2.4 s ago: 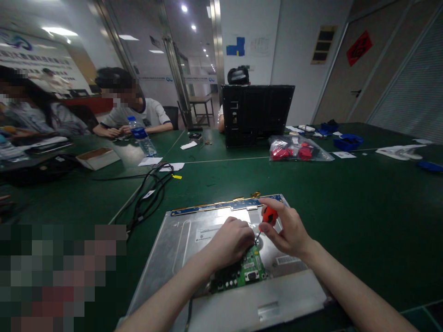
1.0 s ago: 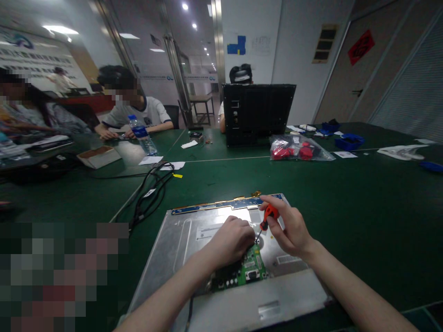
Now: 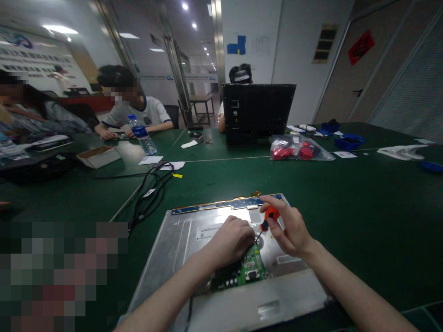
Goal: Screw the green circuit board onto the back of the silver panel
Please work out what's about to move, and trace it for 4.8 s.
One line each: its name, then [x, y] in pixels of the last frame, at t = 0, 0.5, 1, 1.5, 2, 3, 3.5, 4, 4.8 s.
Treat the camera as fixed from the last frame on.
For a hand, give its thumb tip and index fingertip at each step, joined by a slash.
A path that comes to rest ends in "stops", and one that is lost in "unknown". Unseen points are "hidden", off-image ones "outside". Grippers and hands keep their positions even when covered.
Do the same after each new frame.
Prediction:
right hand: [270, 219]/[260, 200] [262, 222]/[260, 202] [269, 223]/[261, 203] [263, 219]/[261, 201] [264, 223]/[260, 204] [268, 220]/[260, 200] [264, 217]/[261, 197] [262, 221]/[258, 200] [260, 222]/[258, 205]

